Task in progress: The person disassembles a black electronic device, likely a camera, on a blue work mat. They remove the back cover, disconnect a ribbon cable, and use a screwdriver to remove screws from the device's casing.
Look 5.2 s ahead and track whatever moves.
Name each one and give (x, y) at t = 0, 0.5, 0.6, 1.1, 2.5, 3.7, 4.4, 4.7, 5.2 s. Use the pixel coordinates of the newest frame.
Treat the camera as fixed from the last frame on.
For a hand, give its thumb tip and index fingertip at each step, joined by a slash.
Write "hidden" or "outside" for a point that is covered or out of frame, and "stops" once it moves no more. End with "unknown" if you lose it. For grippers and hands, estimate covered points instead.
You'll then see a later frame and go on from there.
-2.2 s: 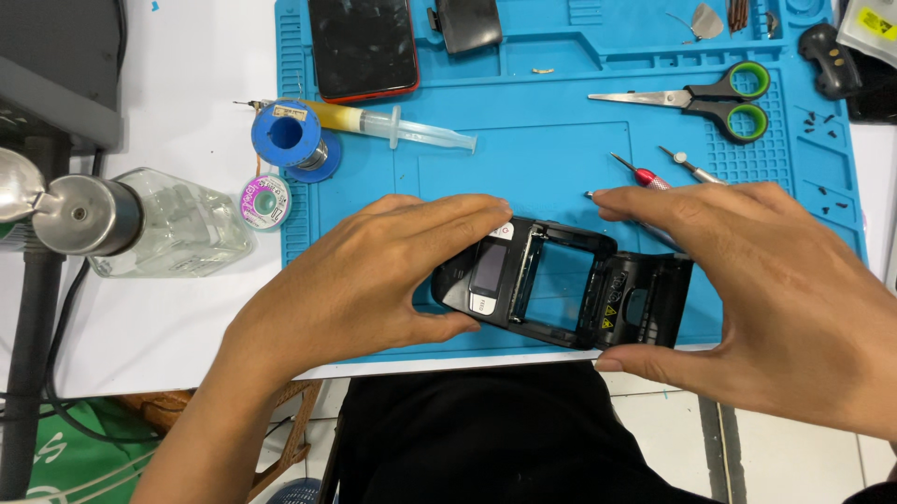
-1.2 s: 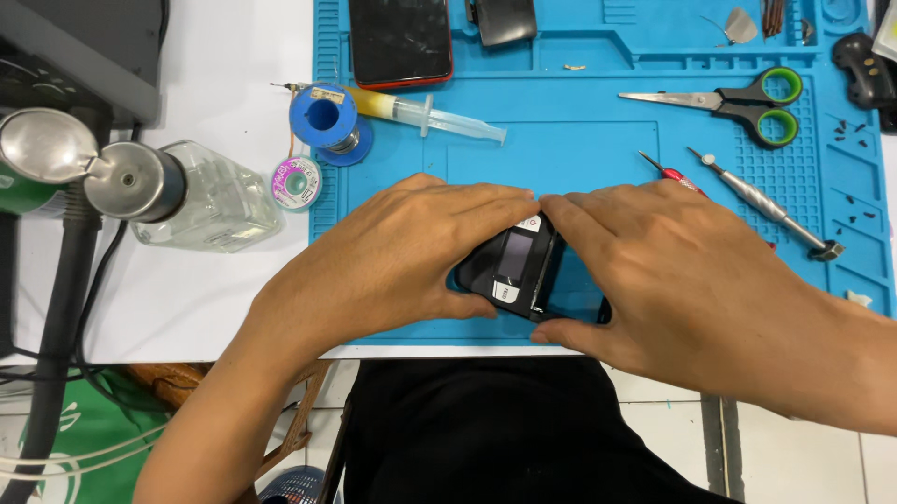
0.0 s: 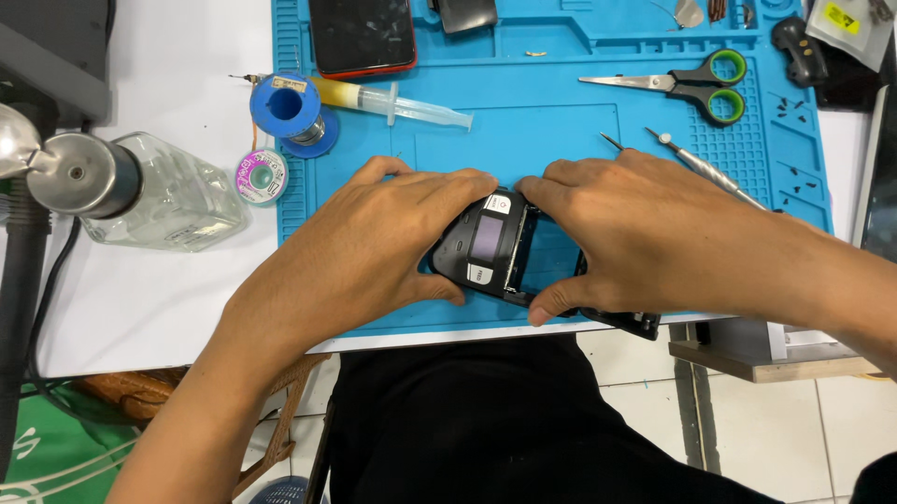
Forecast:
black portable printer with open lid: (521, 252) (530, 253) (529, 253) (534, 253) (544, 259) (557, 262) (565, 263) (567, 263) (560, 266)
left hand: (461, 313)/(491, 199) (461, 307)/(491, 205) (461, 308)/(491, 204) (460, 305)/(501, 190) (454, 307)/(492, 203) (482, 281)/(531, 206) (502, 306)/(542, 207) (505, 303)/(542, 211) (500, 291)/(553, 191)
right hand: (531, 331)/(533, 212) (551, 324)/(549, 242) (553, 330)/(552, 234) (554, 326)/(536, 231) (587, 227)/(584, 242) (590, 227)/(586, 246) (604, 230)/(585, 237) (600, 225)/(599, 241) (593, 226)/(594, 245)

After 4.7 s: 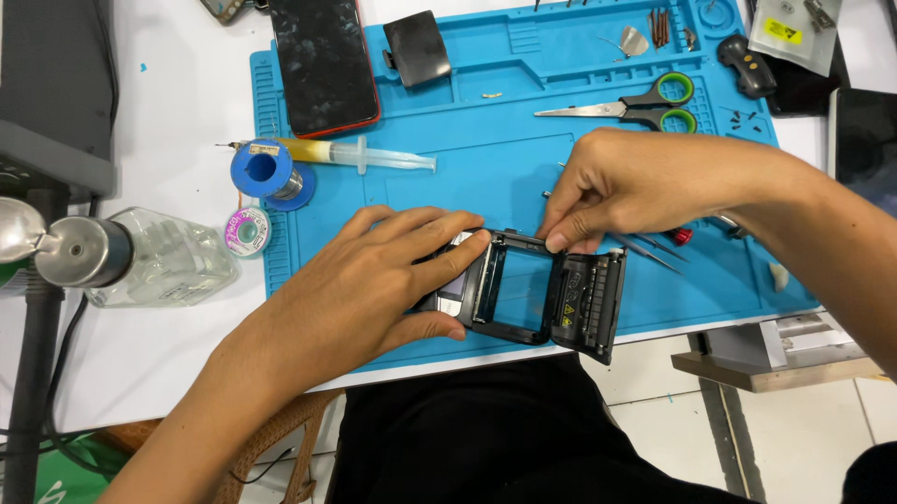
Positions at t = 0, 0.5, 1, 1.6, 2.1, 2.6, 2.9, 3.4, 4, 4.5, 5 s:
black portable printer with open lid: (521, 288) (517, 292) (519, 291) (520, 294) (511, 295) (510, 292) (509, 293) (509, 291) (508, 292) (512, 291) (541, 291)
silver precision screwdriver: (726, 224) (726, 224) (726, 224) (726, 224) (726, 224) (726, 224) (709, 184) outside outside outside outside
left hand: (462, 332)/(487, 243) (460, 321)/(496, 223) (489, 326)/(491, 226) (489, 334)/(512, 232) (494, 348)/(504, 242) (497, 343)/(506, 238) (494, 341)/(501, 236) (500, 330)/(500, 231) (492, 336)/(498, 235) (495, 336)/(501, 233) (522, 338)/(534, 233)
right hand: (551, 249)/(556, 264) (547, 250)/(553, 268) (544, 248)/(554, 269) (546, 254)/(534, 256) (893, 185)/(873, 161) (811, 211)/(793, 184) (793, 219)/(778, 201) outside outside outside outside

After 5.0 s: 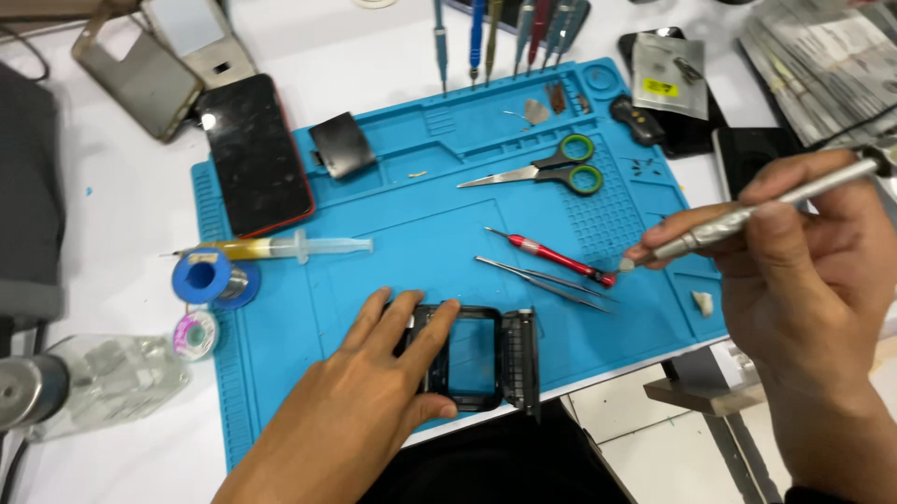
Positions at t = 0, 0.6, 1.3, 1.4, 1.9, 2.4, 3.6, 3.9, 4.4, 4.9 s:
black portable printer with open lid: (465, 358) (440, 366) (439, 367) (438, 367) (439, 369) (439, 370) (441, 369) stops
silver precision screwdriver: (743, 218) (518, 237) (532, 247) (533, 251) (533, 264) (534, 268) (491, 312) (493, 315) stops
right hand: (763, 205)/(750, 200) (515, 227)/(522, 228) (527, 251)/(528, 242) (528, 256)/(530, 245) (531, 271)/(528, 259) (528, 278)/(522, 272) (489, 349)/(487, 316) (497, 325)/(566, 298) (511, 340)/(531, 293) (519, 348)/(508, 285)

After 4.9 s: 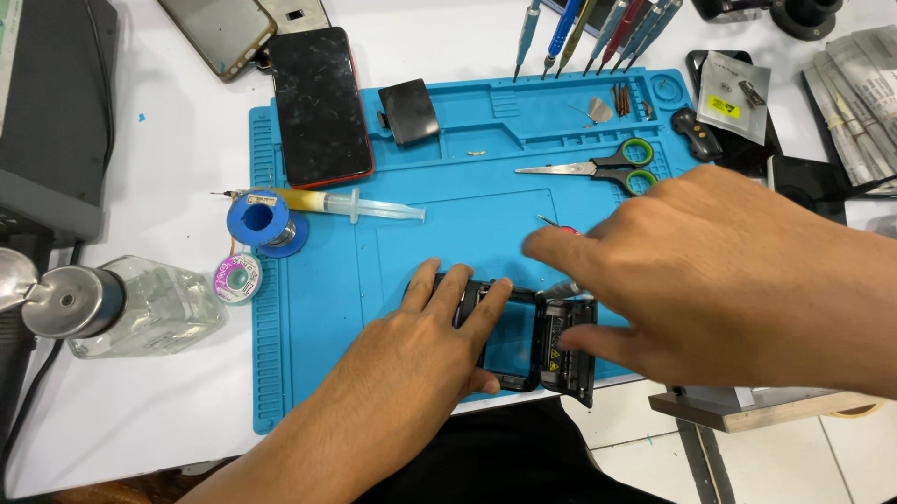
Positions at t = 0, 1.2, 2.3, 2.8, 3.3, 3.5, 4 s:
black portable printer with open lid: (510, 339) (515, 339) (506, 335) (515, 336) (531, 336) (551, 334) (499, 348)
silver precision screwdriver: (566, 290) hidden outside (859, 281) (869, 287) (878, 302) (814, 331)
left hand: (495, 378)/(503, 278) (499, 381)/(506, 279) (480, 383)/(489, 279) (488, 383)/(494, 272) (510, 390)/(508, 265) (529, 363)/(520, 294) (675, 375)/(677, 342)
right hand: (581, 326)/(576, 264) (575, 300)/(623, 285) (872, 289)/(896, 243) (859, 279)/(851, 273) (877, 283)/(859, 273) (896, 300)/(878, 289) (862, 337)/(829, 325)

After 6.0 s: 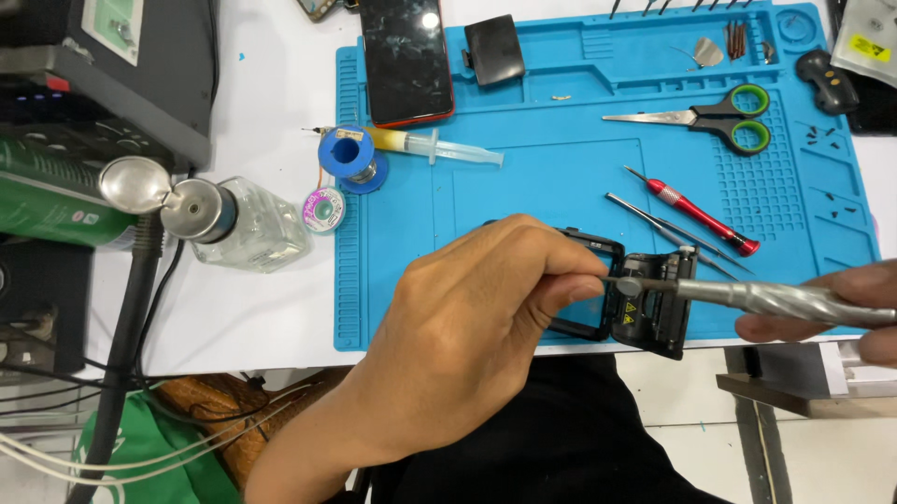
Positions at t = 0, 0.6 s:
silver precision screwdriver: (771, 298) (718, 319)
left hand: (592, 283)/(587, 286) (573, 353)/(578, 233)
right hand: (833, 288)/(762, 301) (800, 347)/(749, 325)

